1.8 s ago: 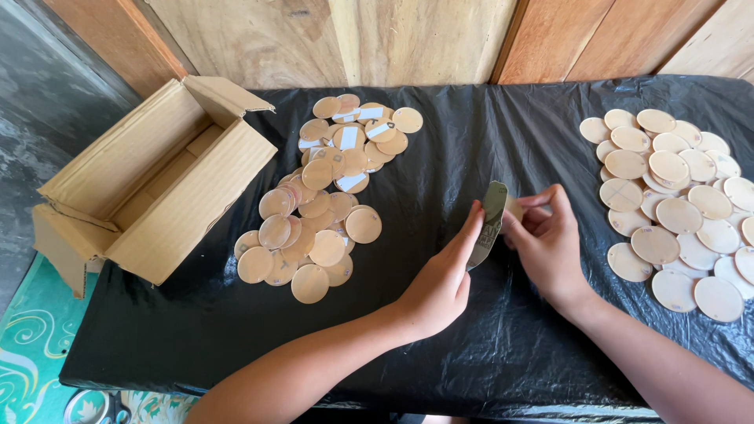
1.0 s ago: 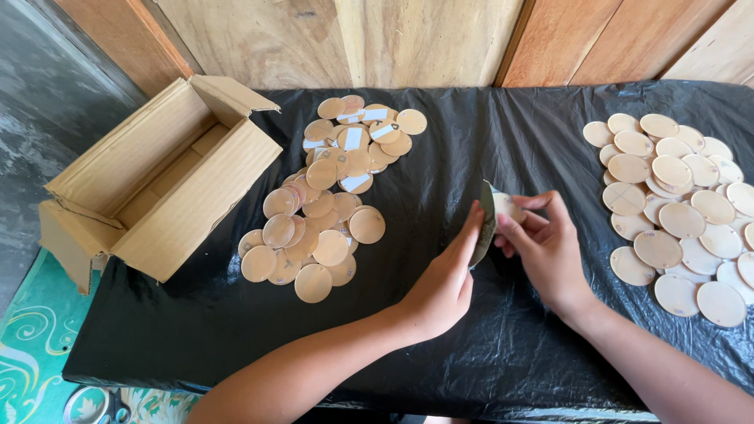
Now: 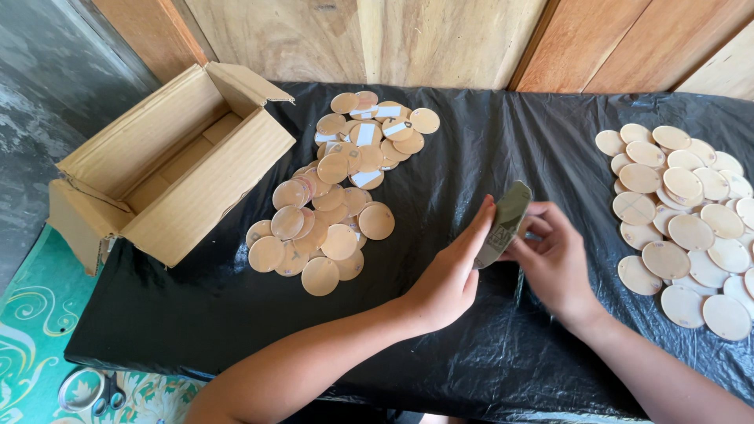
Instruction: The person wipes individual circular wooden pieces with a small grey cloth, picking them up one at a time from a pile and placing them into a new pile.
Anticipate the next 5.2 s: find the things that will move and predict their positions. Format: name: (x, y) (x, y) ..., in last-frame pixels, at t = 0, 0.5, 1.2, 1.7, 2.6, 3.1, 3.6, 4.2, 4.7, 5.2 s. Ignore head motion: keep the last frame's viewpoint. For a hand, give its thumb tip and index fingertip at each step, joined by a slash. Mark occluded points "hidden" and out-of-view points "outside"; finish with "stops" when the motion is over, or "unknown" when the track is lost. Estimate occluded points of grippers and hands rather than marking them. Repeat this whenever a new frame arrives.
small grey cloth: (504, 224) (499, 224) (498, 220) (492, 216) (511, 235) (503, 225) (489, 213) (502, 224) (512, 231) (508, 227)
round wooden disc: (522, 231) (512, 237) (501, 246) (505, 230) (537, 211) (523, 223) (491, 247) (516, 239) (532, 224) (526, 233)
left hand: (469, 262)/(492, 206) (469, 263)/(492, 206) (470, 259)/(493, 203) (468, 258)/(485, 201) (478, 272)/(510, 221) (473, 265)/(496, 210) (465, 258)/(477, 198) (469, 270)/(489, 210) (475, 274)/(504, 218) (474, 272)/(498, 213)
right hand: (501, 232)/(513, 206) (497, 237)/(507, 237) (500, 239)/(516, 228) (496, 241)/(521, 219) (545, 201)/(559, 199) (520, 221)/(540, 197) (491, 242)/(499, 211) (508, 227)/(529, 219) (524, 217)/(543, 208) (518, 217)/(536, 212)

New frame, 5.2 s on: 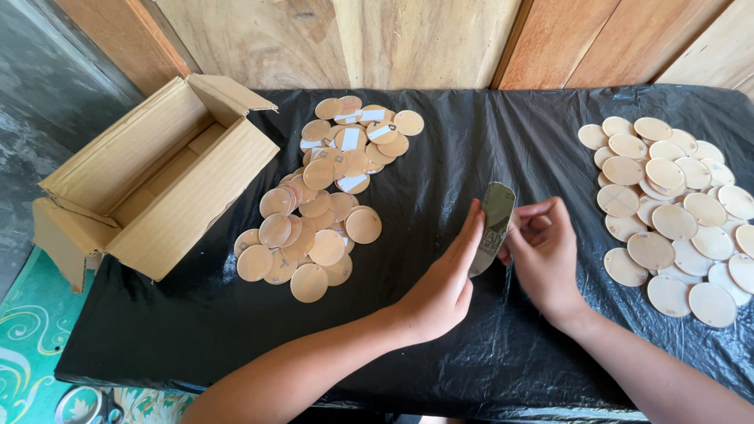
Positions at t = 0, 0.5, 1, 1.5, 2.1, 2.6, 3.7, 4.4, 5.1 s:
small grey cloth: (492, 226) (488, 224) (480, 215) (477, 220) (453, 207) (448, 206) (452, 175) (453, 194) (470, 211)
round wooden disc: (512, 231) (504, 230) (480, 248) (479, 250) (617, 218) hidden hidden (667, 173) (667, 173)
round wooden disc: (363, 225) (363, 225) (363, 225) (363, 225) (363, 225) (363, 225) (361, 217) (465, 218) (490, 212)
left hand: (462, 273)/(482, 213) (461, 272)/(474, 213) (453, 260)/(469, 203) (452, 263)/(472, 204) (439, 249)/(443, 191) (439, 244)/(438, 191) (447, 241)/(443, 200) (439, 245)/(440, 185) (452, 255)/(464, 197)
right hand: (504, 216)/(522, 210) (495, 225)/(501, 219) (485, 240)/(499, 222) (475, 244)/(486, 225) (617, 205)/(612, 210) (632, 175)/(639, 174) (367, 246)/(359, 190) (463, 222)/(467, 194) (485, 212)/(497, 193)

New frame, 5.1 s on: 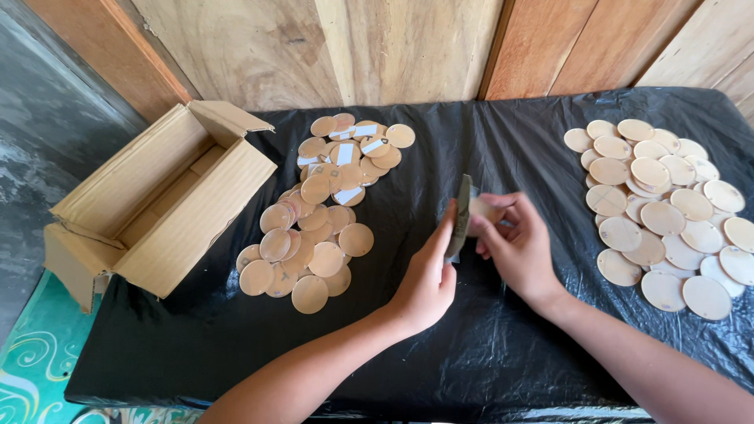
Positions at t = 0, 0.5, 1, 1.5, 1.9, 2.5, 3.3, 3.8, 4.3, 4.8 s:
small grey cloth: (461, 217) (460, 215) (461, 215) (455, 209) (470, 219) (478, 227) (459, 212) (473, 225) stops
round wooden disc: (481, 217) (468, 240) (475, 233) (467, 235) (489, 216) (501, 210) (475, 226) (495, 210) (502, 214) (498, 228)
left hand: (446, 260)/(454, 203) (447, 258)/(450, 201) (449, 261)/(449, 205) (442, 253)/(443, 199) (452, 265)/(458, 207) (459, 273)/(469, 218) (444, 257)/(446, 200) (453, 269)/(468, 214) stops
right hand: (476, 217)/(486, 198) (468, 229)/(476, 217) (467, 233)/(476, 213) (466, 234)/(480, 224) (488, 213)/(496, 195) (492, 207)/(510, 195) (473, 227)/(493, 221) (494, 211)/(510, 199) (494, 213)/(503, 195) (482, 226)/(500, 213)

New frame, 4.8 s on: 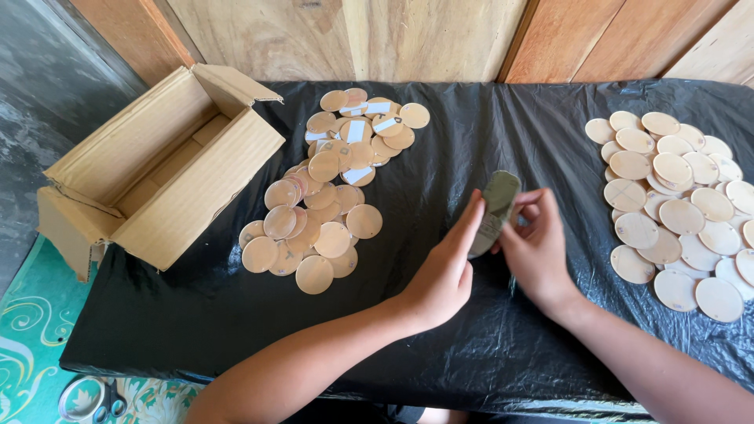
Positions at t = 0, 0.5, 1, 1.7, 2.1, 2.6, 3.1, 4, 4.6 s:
small grey cloth: (495, 212) (487, 205) (480, 203) (492, 209) (482, 203) (492, 211) (495, 214) (477, 203) (483, 207)
round wooden disc: (511, 218) (500, 226) (482, 238) (501, 230) (484, 234) (511, 210) (517, 199) (483, 228) (487, 239)
left hand: (463, 257)/(482, 200) (464, 254)/(475, 197) (458, 251)/(468, 193) (461, 256)/(478, 198) (458, 251)/(468, 191) (464, 257)/(480, 198) (465, 256)/(486, 200) (454, 248)/(466, 191) (458, 251)/(473, 193)
right hand: (495, 215)/(515, 202) (488, 221)/(510, 213) (478, 227)/(483, 215) (494, 216)/(508, 211) (481, 220)/(498, 204) (510, 204)/(525, 211) (512, 202)/(527, 180) (479, 224)/(492, 210) (472, 232)/(494, 204)

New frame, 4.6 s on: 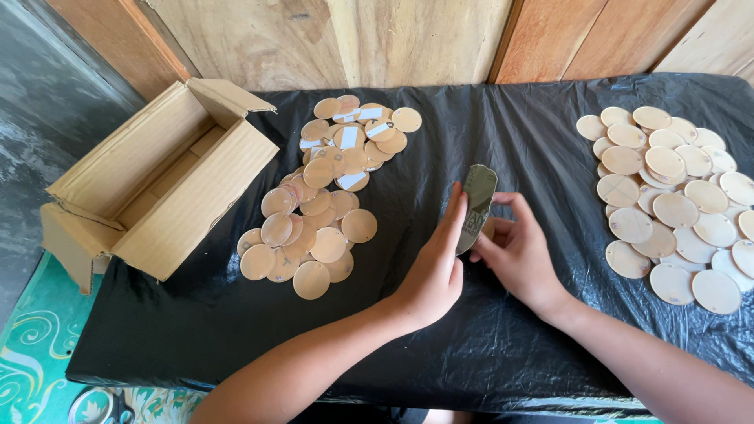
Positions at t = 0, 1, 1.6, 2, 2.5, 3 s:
small grey cloth: (476, 207) (450, 205) (447, 204) (441, 204) (443, 189) (433, 207)
round wooden disc: (482, 239) (616, 260) (753, 292) hidden hidden hidden
round wooden disc: (358, 226) (358, 226) (358, 226) (358, 226) (356, 230) (430, 179)
left hand: (452, 252)/(464, 195) (438, 248)/(443, 188) (435, 246)/(440, 189) (430, 246)/(430, 191) (413, 232)/(397, 178) (426, 236)/(412, 181)
right hand: (467, 233)/(488, 205) (627, 253)/(605, 234) outside (693, 255)/(690, 242) (374, 234)/(372, 221) (440, 180)/(447, 177)

